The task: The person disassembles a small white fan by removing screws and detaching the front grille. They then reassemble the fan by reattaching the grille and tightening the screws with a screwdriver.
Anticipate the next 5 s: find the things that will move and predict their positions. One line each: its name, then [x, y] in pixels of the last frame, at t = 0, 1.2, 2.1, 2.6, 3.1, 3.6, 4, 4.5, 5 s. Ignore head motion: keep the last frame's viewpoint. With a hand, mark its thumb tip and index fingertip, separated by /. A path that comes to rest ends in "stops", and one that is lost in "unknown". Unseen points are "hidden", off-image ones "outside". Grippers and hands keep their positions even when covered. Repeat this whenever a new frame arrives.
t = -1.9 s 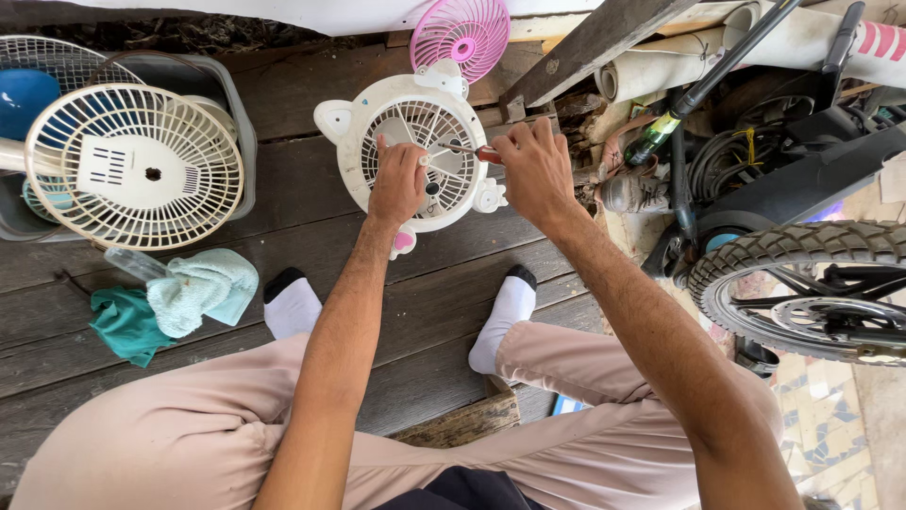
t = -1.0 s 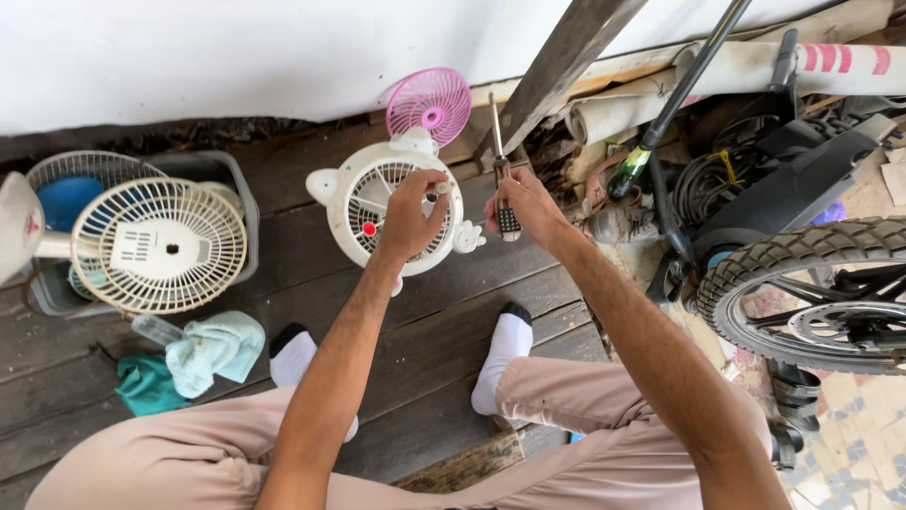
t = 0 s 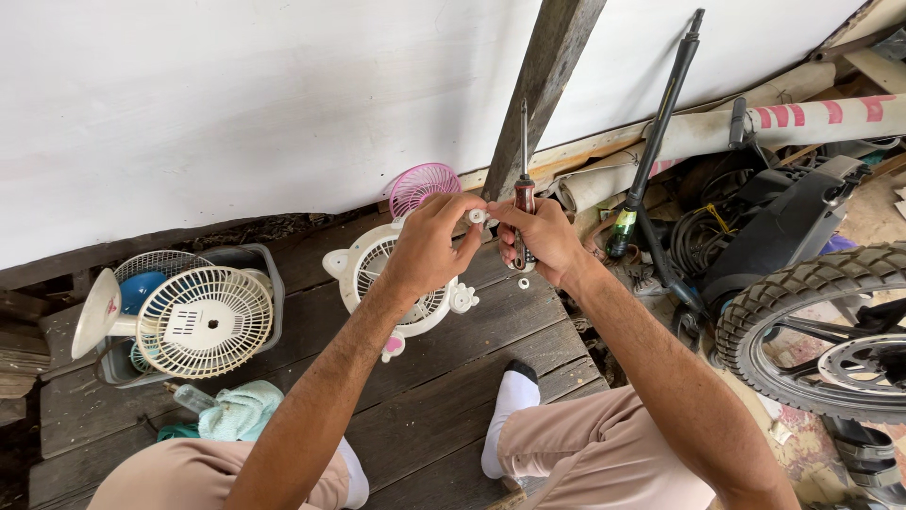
red-handled screwdriver: [524, 187] [511, 212] [542, 277] [524, 291] [513, 292] [516, 290] [517, 289] [510, 300] [511, 299]
small white plastic knob: [477, 215] [480, 220] [482, 281] [479, 287] [478, 288] [477, 289] [476, 289] [478, 284] [481, 279]
left hand: [479, 226]/[482, 207] [488, 227]/[484, 211] [482, 281]/[480, 275] [474, 286]/[476, 280] [475, 293]/[477, 282] [470, 293]/[472, 281] [469, 292]/[469, 281] [472, 290]/[468, 283] [473, 285]/[469, 278]
right hand: [493, 207]/[489, 221] [496, 228]/[494, 226] [531, 288]/[530, 291] [513, 294]/[513, 296] [505, 294]/[504, 296] [508, 292]/[508, 295] [514, 292]/[517, 292] [513, 301]/[520, 288] [512, 299]/[520, 286]

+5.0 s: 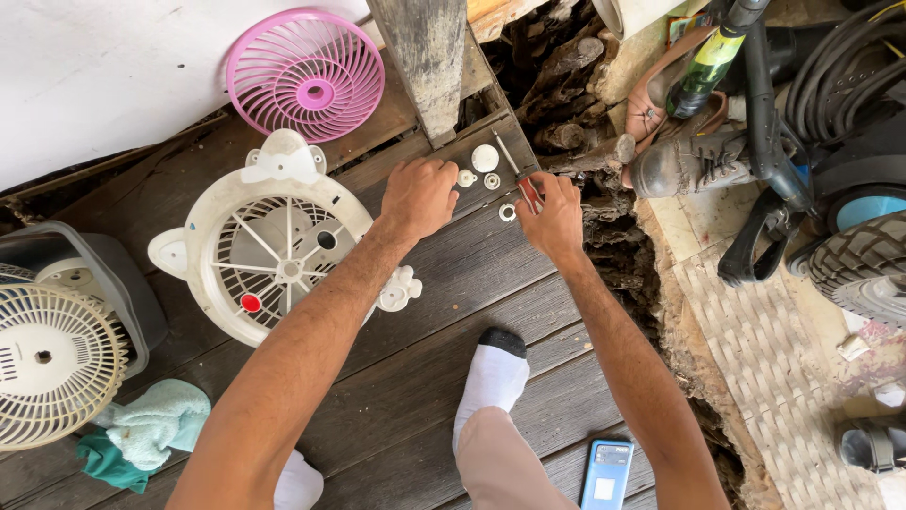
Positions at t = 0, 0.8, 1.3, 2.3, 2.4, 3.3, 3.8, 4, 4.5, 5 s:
small white bear-shaped fan housing: [283, 258] [285, 277] [286, 272] [292, 249] [291, 247] [299, 253] [269, 288] [267, 303] [212, 347] [164, 325]
coiled beige power cord with plug: hidden hidden hidden hidden hidden hidden hidden hidden [303, 455] [279, 408]
left hand: [452, 197]/[444, 187] [363, 233]/[353, 224] [284, 307]/[275, 278] [318, 297]/[302, 288] [333, 310]/[314, 297] [342, 327]/[333, 315] [325, 340]/[302, 319] [301, 356]/[279, 331] [193, 431]/[187, 374] [102, 457]/[133, 405]
right hand: [520, 202]/[534, 178] [501, 214]/[508, 189] [375, 301]/[362, 267] [336, 267]/[345, 264] [335, 270]/[345, 264] [336, 290]/[339, 277] [324, 274]/[319, 255] [318, 256]/[319, 223] [342, 261]/[351, 229] [308, 324]/[313, 251]

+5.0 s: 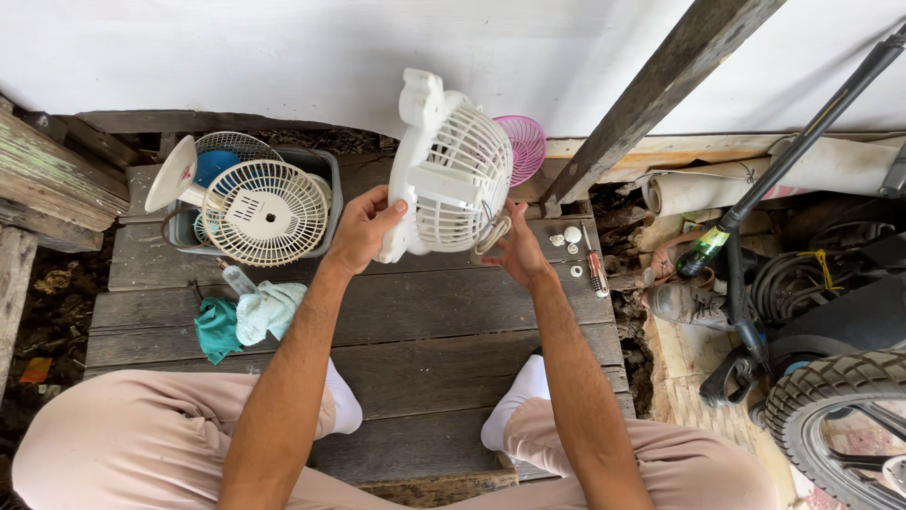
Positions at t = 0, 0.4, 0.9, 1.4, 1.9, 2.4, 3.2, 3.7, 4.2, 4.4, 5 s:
small white bear-shaped fan housing: [450, 173] [443, 216] [447, 247] [442, 249] [443, 241] [445, 239] [448, 238] [443, 233] stops
coiled beige power cord with plug: [493, 234] [487, 257] [473, 262] [442, 276] [429, 283] hidden hidden hidden hidden hidden [400, 278]
left hand: [404, 203]/[413, 198] [398, 234]/[413, 231] [401, 258]/[415, 264] [398, 269]/[400, 265] [402, 263]/[393, 255] [419, 245]/[416, 254] [415, 241]/[416, 253] [414, 241]/[410, 255] [410, 240]/[407, 256] [410, 226]/[409, 242] [388, 222]/[397, 229]
right hand: [524, 204]/[502, 198] [501, 216]/[484, 222] [485, 233]/[501, 242] [458, 249]/[492, 245] [454, 252]/[488, 233] [446, 268]/[466, 238] [419, 259]/[413, 231] [419, 259]/[411, 231] [419, 262]/[409, 234] [413, 244]/[408, 221] [425, 249]/[417, 218]

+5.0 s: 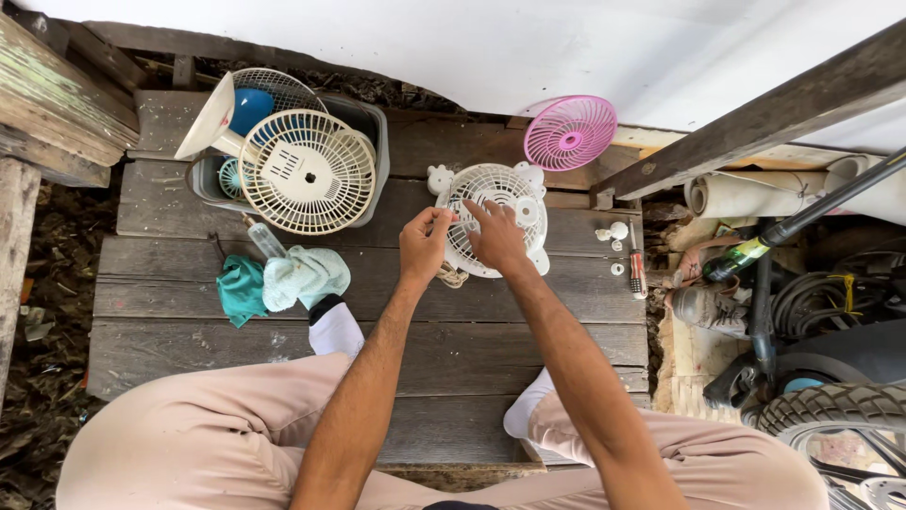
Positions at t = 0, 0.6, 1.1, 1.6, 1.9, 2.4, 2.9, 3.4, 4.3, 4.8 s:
coiled beige power cord with plug: [452, 275] [460, 279] [500, 272] [554, 225] [596, 215] [664, 194] [631, 198] [603, 204] [568, 214] [569, 211]
left hand: [447, 211]/[454, 218] [477, 222]/[483, 224] [506, 203]/[518, 216] [544, 170]/[555, 167] [582, 208]/[584, 200] [635, 212]/[678, 183] [609, 210]/[621, 188] [601, 210]/[597, 213] [573, 237]/[560, 214] [564, 252]/[580, 235]
right hand: [471, 238]/[467, 202] [501, 212]/[494, 208] [523, 247]/[519, 220] [561, 246]/[553, 231] [607, 236]/[595, 219] [681, 204]/[667, 187] [635, 221]/[634, 205] [613, 221]/[610, 215] [584, 226]/[585, 211] [639, 244]/[636, 237]

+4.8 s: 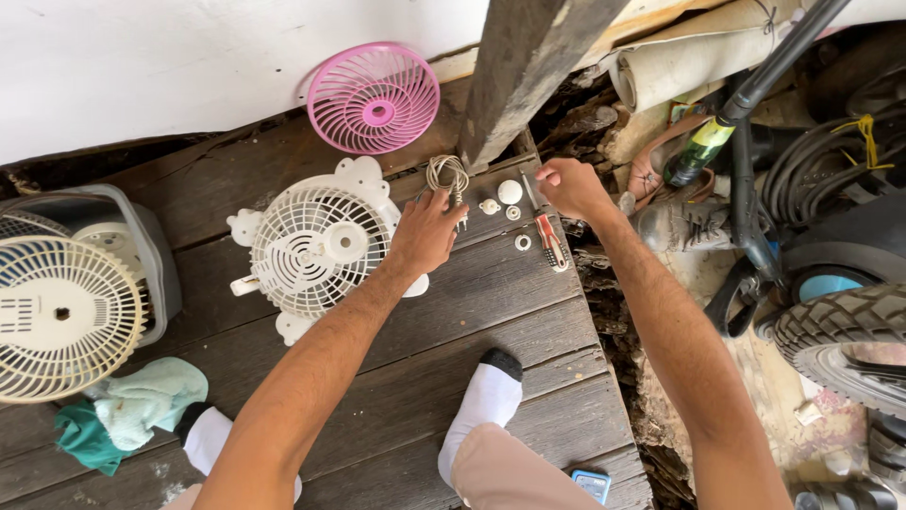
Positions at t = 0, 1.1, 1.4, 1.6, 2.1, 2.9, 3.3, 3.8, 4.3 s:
small white bear-shaped fan housing: [326, 249] [319, 249] [319, 260] [318, 264] [329, 258] [332, 245] [340, 240] stops
red-handled screwdriver: [544, 225] [541, 216] [503, 255] [477, 282] [422, 292] [394, 285] [400, 282] [407, 279] [406, 277]
left hand: [451, 237]/[463, 208] [399, 281]/[403, 247] [387, 281]/[403, 255] [387, 300]/[396, 275] [413, 334]/[405, 299] [414, 312]/[408, 282] [419, 311]/[416, 280] stops
right hand: [541, 186]/[538, 175] [540, 226]/[537, 211] [510, 280]/[494, 247] [490, 299]/[486, 270] [428, 302]/[426, 286] [399, 284]/[409, 282] [398, 271]/[408, 284] [415, 273]/[424, 282] [422, 287]/[425, 279]

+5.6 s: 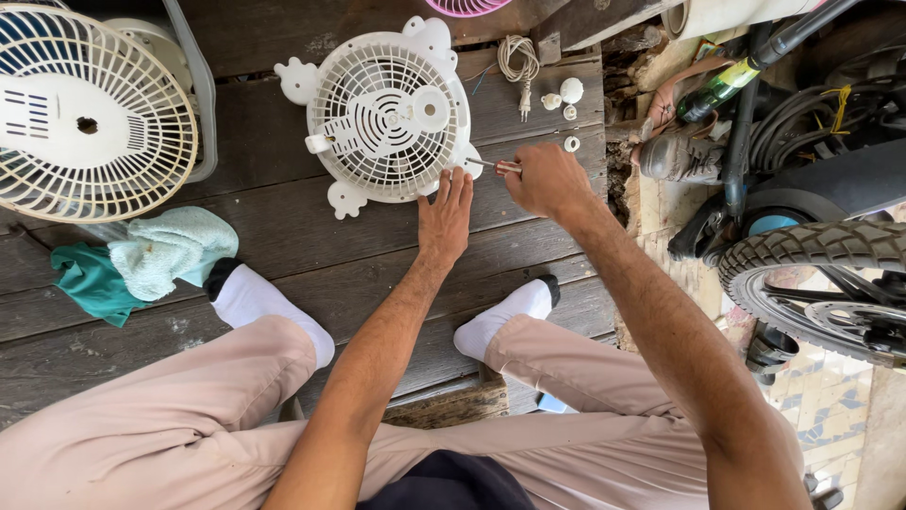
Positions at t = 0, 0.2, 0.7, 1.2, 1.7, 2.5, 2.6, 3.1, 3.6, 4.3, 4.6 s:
small white bear-shaped fan housing: [388, 119] [391, 121] [413, 122] [413, 122] [413, 122] [413, 122] [413, 122] [413, 122] [413, 122] [406, 129] [400, 133]
red-handled screwdriver: [504, 167] [502, 170] [523, 176] [559, 217] [580, 223] [662, 270] [679, 289] [654, 258] [622, 237] [585, 184] [566, 166]
left hand: [457, 221]/[466, 176] [459, 222]/[469, 176] [463, 163]/[485, 156] [502, 162]/[517, 168] [546, 198]/[542, 194] [611, 254]/[581, 247] [627, 266]/[589, 254] [519, 256]/[490, 245] [514, 209]/[487, 199] [442, 226]/[450, 121] [443, 215]/[450, 119]
right hand: [512, 174]/[520, 178] [509, 180]/[516, 182] [542, 194]/[544, 184] [559, 239]/[554, 209] [590, 246]/[574, 238] [668, 298]/[673, 255] [675, 315]/[683, 267] [657, 286]/[650, 250] [615, 239]/[598, 222] [569, 180]/[566, 174] [555, 166]/[552, 161]

